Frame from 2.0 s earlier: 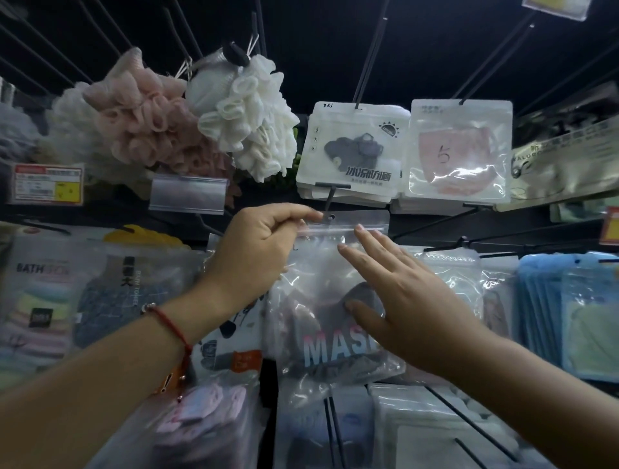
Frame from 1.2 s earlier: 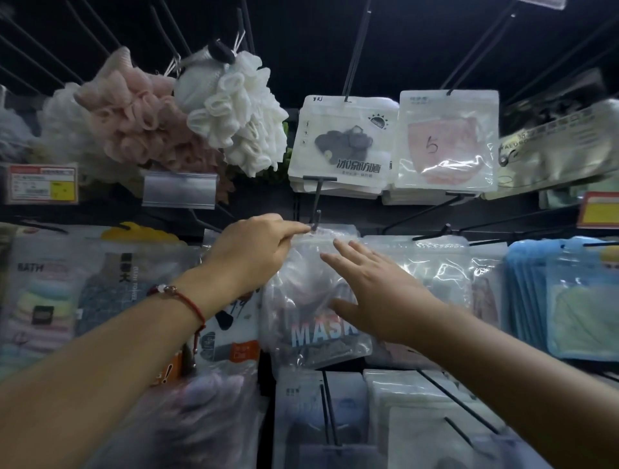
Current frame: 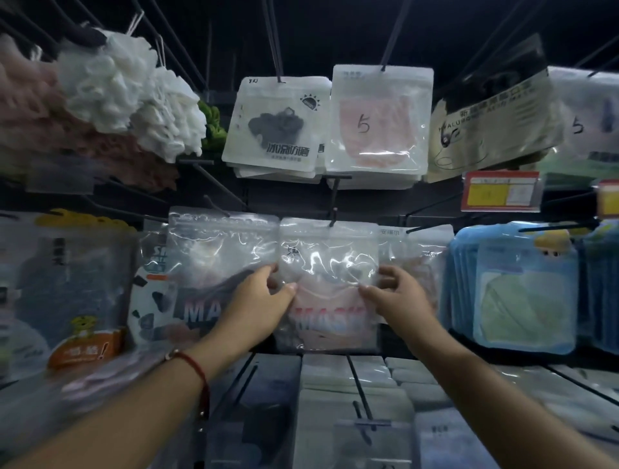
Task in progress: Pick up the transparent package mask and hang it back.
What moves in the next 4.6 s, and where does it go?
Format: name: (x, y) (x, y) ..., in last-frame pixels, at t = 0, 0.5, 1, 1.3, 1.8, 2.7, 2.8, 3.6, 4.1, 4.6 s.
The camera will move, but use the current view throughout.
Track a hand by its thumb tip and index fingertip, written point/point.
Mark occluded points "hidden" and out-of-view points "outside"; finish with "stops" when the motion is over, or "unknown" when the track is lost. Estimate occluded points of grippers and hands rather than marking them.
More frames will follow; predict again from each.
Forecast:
clear bags with pink masks: (328, 287) (344, 289) (348, 291) (346, 290) (374, 289) (247, 330) (226, 334) (204, 319) (210, 313) (215, 308)
left hand: (296, 280)/(276, 257) (295, 287)/(275, 267) (285, 285)/(284, 276) (286, 278)/(287, 282) (293, 252)/(275, 207) (222, 256)/(219, 270) (217, 257)/(216, 269) (149, 236)/(169, 247) (175, 202)/(196, 181) (185, 203)/(200, 191)
right hand: (360, 286)/(372, 267) (377, 279)/(389, 255) (380, 285)/(394, 265) (387, 280)/(397, 260) (394, 247)/(394, 253) (256, 285)/(264, 228) (242, 288)/(250, 231) (253, 254)/(249, 260) (221, 263)/(223, 263) (215, 259)/(226, 258)

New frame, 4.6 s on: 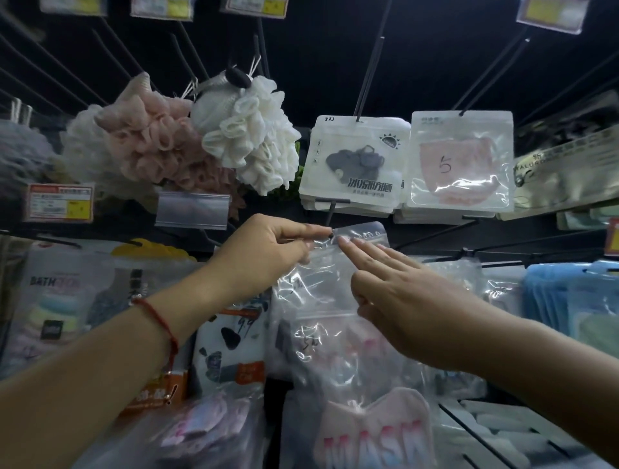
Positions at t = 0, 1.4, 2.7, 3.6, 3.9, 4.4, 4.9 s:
clear bags with pink masks: (353, 353) (345, 382) (326, 319) stops
clear bags with gray and pink masks: hidden hidden (442, 322) (446, 334) (451, 336) (475, 349) (520, 360)
left hand: (312, 239)/(334, 229) (305, 295)/(339, 272) (315, 328)/(311, 286) (414, 387)/(370, 331) (399, 370)/(403, 376) (395, 344)/(384, 330) (425, 372)/(424, 370)
right hand: (355, 299)/(358, 298) (361, 347)/(351, 287) (369, 369)/(371, 295) (449, 391)/(496, 334) (470, 387)/(487, 352) (509, 388)/(509, 369) (542, 382)/(538, 358)

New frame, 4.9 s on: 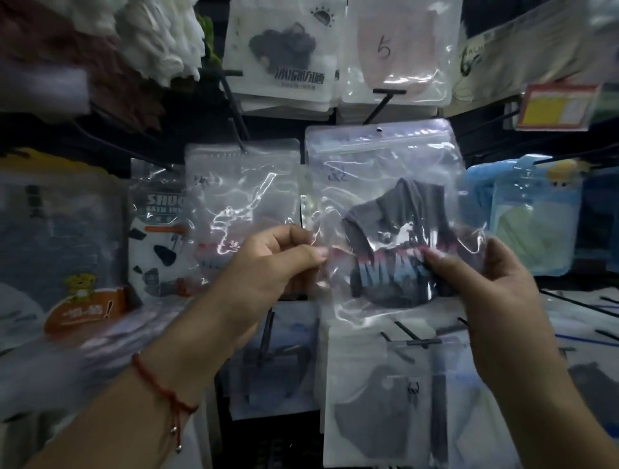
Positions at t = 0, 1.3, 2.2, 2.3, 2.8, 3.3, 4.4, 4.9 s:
clear bags with gray and pink masks: (392, 224) (304, 263) (246, 259) (242, 254) (249, 241) (258, 249) (228, 240) (215, 202)
left hand: (326, 257)/(323, 254) (274, 186)/(267, 190) (201, 157)/(217, 157) (203, 155)/(226, 127) (203, 121)/(224, 113) (223, 147)/(237, 134) (222, 162)/(244, 154) (208, 130)/(233, 118)
right hand: (429, 254)/(432, 235) (316, 195)/(295, 162) (311, 210)/(287, 200) (308, 227)/(277, 209) (283, 190)/(277, 191) (277, 189)/(272, 188) (277, 173)/(255, 133) (255, 224)/(229, 148)

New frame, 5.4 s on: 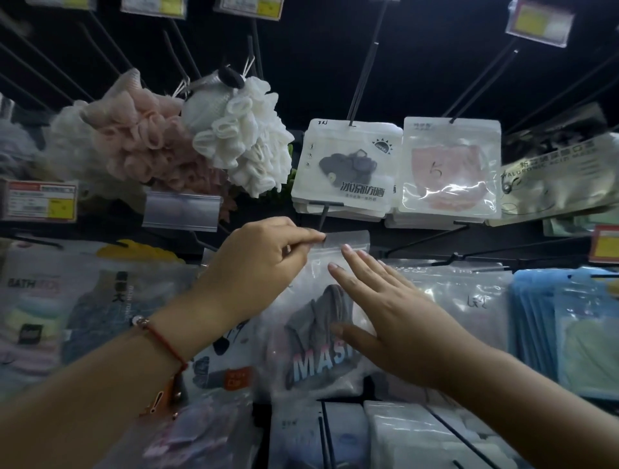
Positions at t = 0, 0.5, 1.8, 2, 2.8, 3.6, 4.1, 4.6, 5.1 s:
clear bags with pink masks: (455, 329) (455, 329) (442, 338) (453, 342) (603, 362) outside outside outside outside
left hand: (309, 239)/(326, 231) (302, 254)/(312, 240) (414, 382)/(372, 331) (419, 373)/(364, 330) (470, 381)/(476, 392) outside outside outside outside
right hand: (330, 322)/(326, 251) (327, 334)/(326, 264) (454, 362)/(446, 364) (464, 356)/(459, 367) (617, 389)/(610, 379) outside outside outside outside

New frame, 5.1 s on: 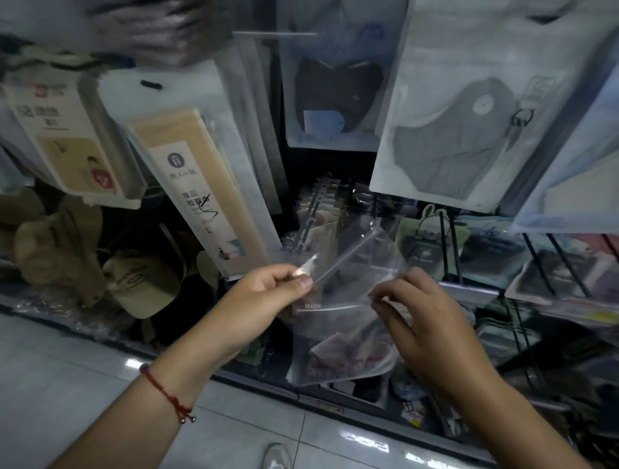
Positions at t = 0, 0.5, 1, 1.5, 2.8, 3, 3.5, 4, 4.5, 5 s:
clear bags with pink masks: (346, 309) (305, 195) outside outside outside outside outside outside outside outside
left hand: (311, 281)/(318, 294) (250, 100)/(277, 71) outside unknown
right hand: (375, 304)/(371, 299) (335, 177)/(331, 177) outside unknown

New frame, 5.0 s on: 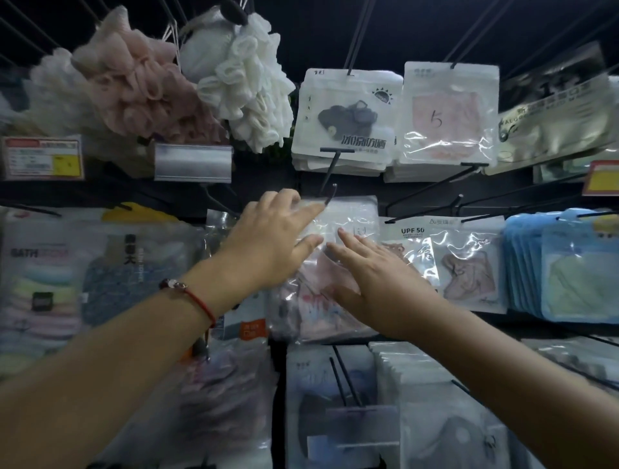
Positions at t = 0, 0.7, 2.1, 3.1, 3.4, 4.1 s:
clear bags with pink masks: (329, 273) (331, 260) stops
clear bags with pink masks: hidden (205, 396) (183, 408) (270, 430) outside (377, 372)
left hand: (321, 232)/(321, 197) (199, 408)/(203, 384) outside/(215, 441) (197, 447)/(201, 437) (283, 450)/(265, 450) (325, 263)/(342, 259)
right hand: (324, 282)/(325, 230) (243, 404)/(237, 360) (240, 386)/(251, 397) (317, 459)/(352, 334) (331, 432)/(312, 364) (390, 300)/(386, 305)

